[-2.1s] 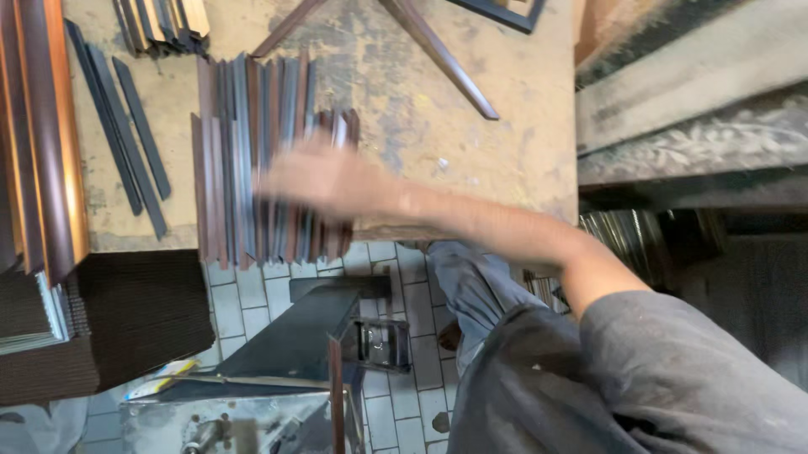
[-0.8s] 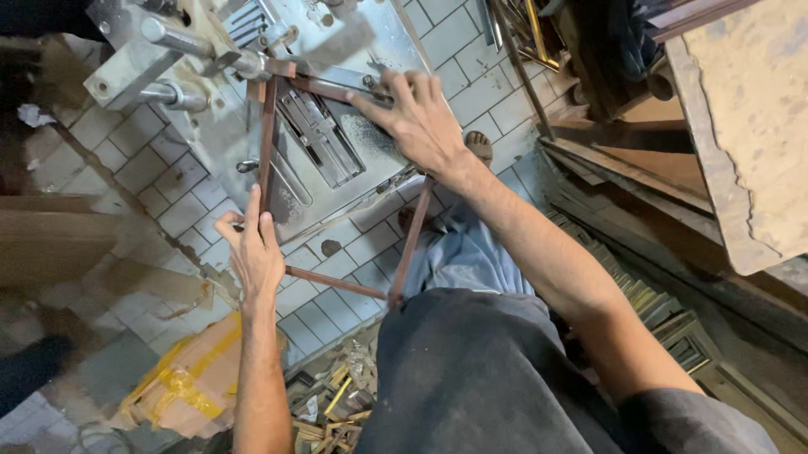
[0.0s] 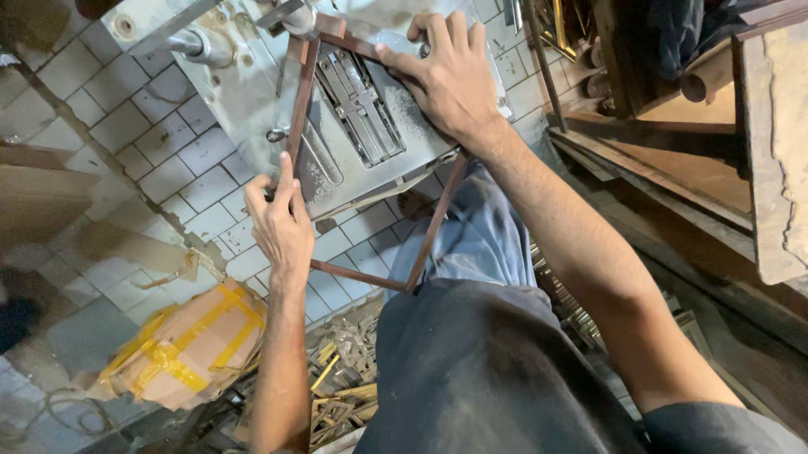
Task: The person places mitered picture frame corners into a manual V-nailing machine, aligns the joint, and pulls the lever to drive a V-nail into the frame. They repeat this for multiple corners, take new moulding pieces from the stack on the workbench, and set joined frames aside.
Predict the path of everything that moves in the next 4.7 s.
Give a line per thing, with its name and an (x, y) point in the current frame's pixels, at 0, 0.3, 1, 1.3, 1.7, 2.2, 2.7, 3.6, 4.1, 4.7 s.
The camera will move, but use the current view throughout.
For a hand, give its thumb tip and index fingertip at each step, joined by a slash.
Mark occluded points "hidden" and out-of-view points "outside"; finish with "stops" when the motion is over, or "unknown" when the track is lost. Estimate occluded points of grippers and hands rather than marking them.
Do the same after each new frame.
brown picture frame: (379, 164) (373, 162) (375, 158) (374, 155) (376, 157) (377, 164) (373, 160) (366, 204) (398, 191) (380, 165)
left hand: (300, 188)/(288, 156) (307, 138)/(296, 108) (316, 102)/(297, 89) (316, 94)/(298, 81) (320, 97)/(303, 83) (324, 102)/(309, 91) (333, 108)/(310, 84) (320, 287)/(314, 273) (377, 69)/(367, 49) (315, 126)/(302, 115)
right hand: (401, 76)/(384, 55) (397, 75)/(382, 52) (397, 66)/(388, 38) (396, 64)/(389, 39) (405, 64)/(392, 40) (406, 71)/(390, 44) (409, 50)/(392, 23) (398, 126)/(390, 109) (447, 251)/(471, 261) (420, 89)/(413, 64)

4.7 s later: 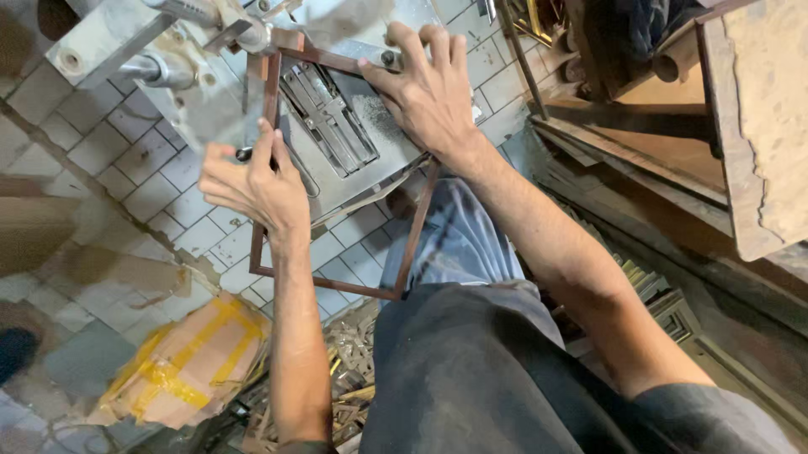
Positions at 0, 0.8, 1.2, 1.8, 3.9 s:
brown picture frame: (350, 174) (343, 193) (322, 188) (326, 184) hidden
small green and white packet: hidden hidden hidden outside (539, 219)
left hand: (279, 140)/(264, 131) (287, 112)/(269, 99) (293, 120)/(281, 114) (44, 323)/(90, 303) (525, 217)/(525, 210)
right hand: (381, 94)/(370, 70) (364, 71)/(353, 46) (383, 82)/(362, 56) (369, 52)/(359, 36) unknown

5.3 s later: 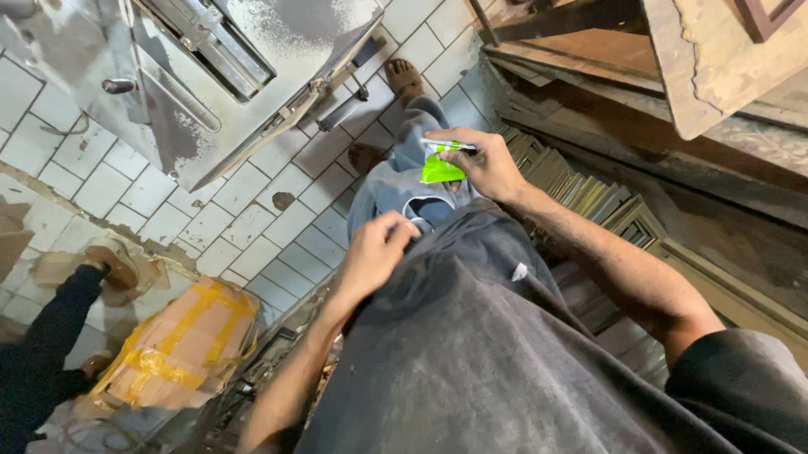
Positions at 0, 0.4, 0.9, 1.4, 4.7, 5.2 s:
small green and white packet: (443, 161) hidden hidden hidden hidden (456, 139)
left hand: (416, 231)/(411, 230) (413, 211)/(403, 208) (413, 216)/(408, 209) (407, 191)/(397, 190) outside outside
right hand: (441, 166)/(423, 148) (441, 213)/(428, 213) (446, 211)/(445, 207) (442, 203)/(439, 194) unknown

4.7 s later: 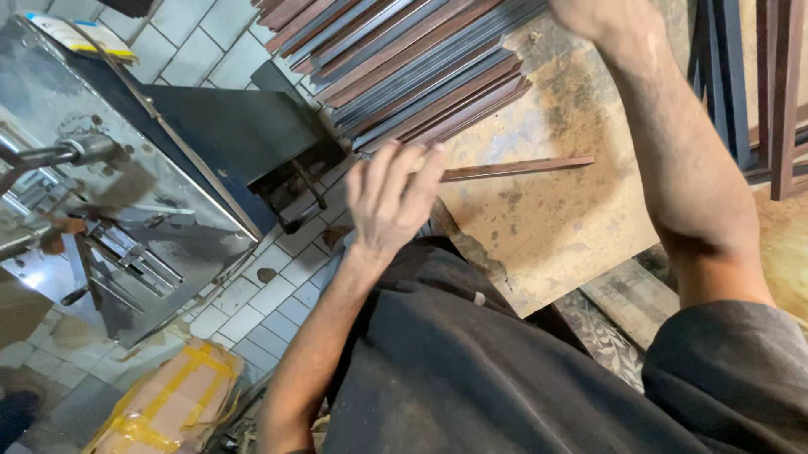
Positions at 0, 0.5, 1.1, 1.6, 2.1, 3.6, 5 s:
short brown moulding strip: (461, 120) (313, 184) (112, 263) (112, 235) (116, 229) (305, 66) hidden
long brown moulding strip: hidden hidden (383, 24) (217, 211) (219, 209) (451, 167) (619, 131)
long brown moulding strip: (505, 169) (505, 169) (505, 169) (505, 169) (505, 169) (505, 169) (366, 205)
left hand: (449, 167)/(447, 143) (312, 220)/(295, 205) (157, 302)/(134, 290) (127, 250)/(106, 244) (132, 243)/(110, 238) (184, 346)/(159, 350) (200, 262)/(183, 250)

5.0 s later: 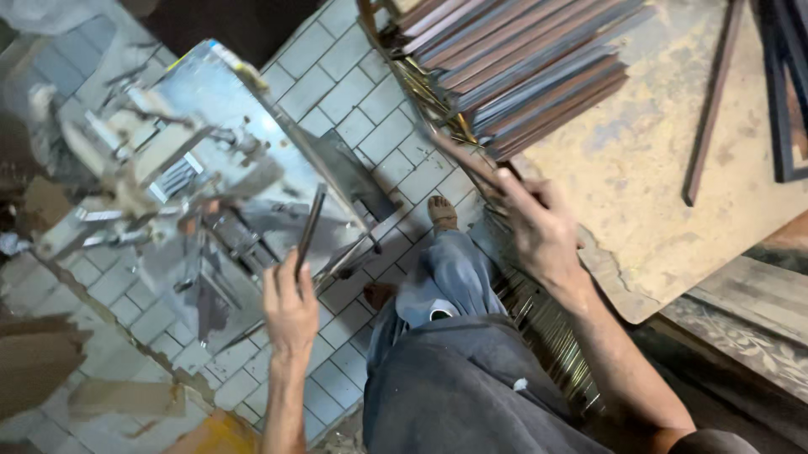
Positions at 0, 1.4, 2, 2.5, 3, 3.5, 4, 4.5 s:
short brown moulding strip: hidden hidden hidden hidden hidden hidden (645, 6) (508, 81)
long brown moulding strip: (713, 101) (713, 101) (713, 101) (713, 101) (713, 101) (713, 101) (707, 133) (572, 192)
short brown moulding strip: (308, 233) (225, 235) (223, 232) (226, 242) (220, 242) (306, 382) (328, 359) (304, 421)
long brown moulding strip: (492, 179) (329, 202) (329, 198) (332, 205) (313, 202) (322, 286) (317, 263) (234, 315)
left hand: (304, 263)/(293, 249) (235, 257)/(219, 248) (234, 250)/(221, 244) (235, 256)/(224, 250) (235, 269)/(222, 268) (276, 315)/(272, 309) (289, 304)/(275, 294) (239, 375)/(213, 364)
right hand: (510, 204)/(504, 178) (300, 211)/(280, 201) (287, 208)/(289, 205) (296, 213)/(286, 206) (314, 226)/(299, 195) (464, 232)/(446, 166) (707, 29)/(703, 23) unknown

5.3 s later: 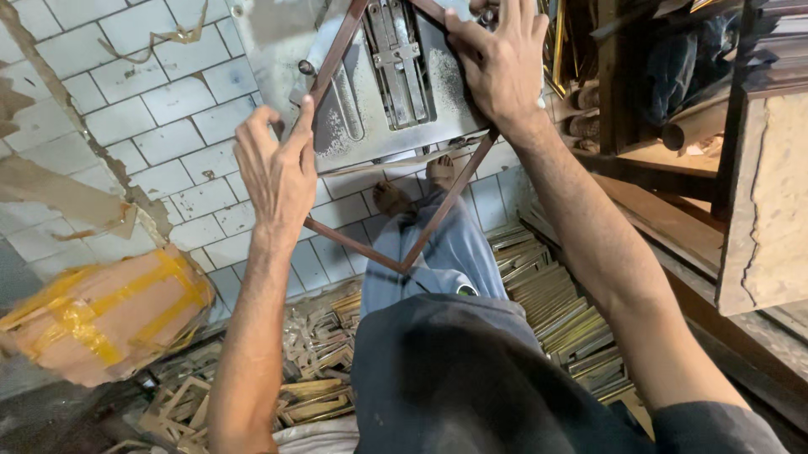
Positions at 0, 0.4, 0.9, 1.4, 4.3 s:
short brown moulding strip: (347, 242) (334, 237) stops
left hand: (313, 135)/(313, 99) (350, 61)/(340, 35) (352, 70)/(343, 46) (352, 64)/(343, 40) (347, 66)/(334, 42)

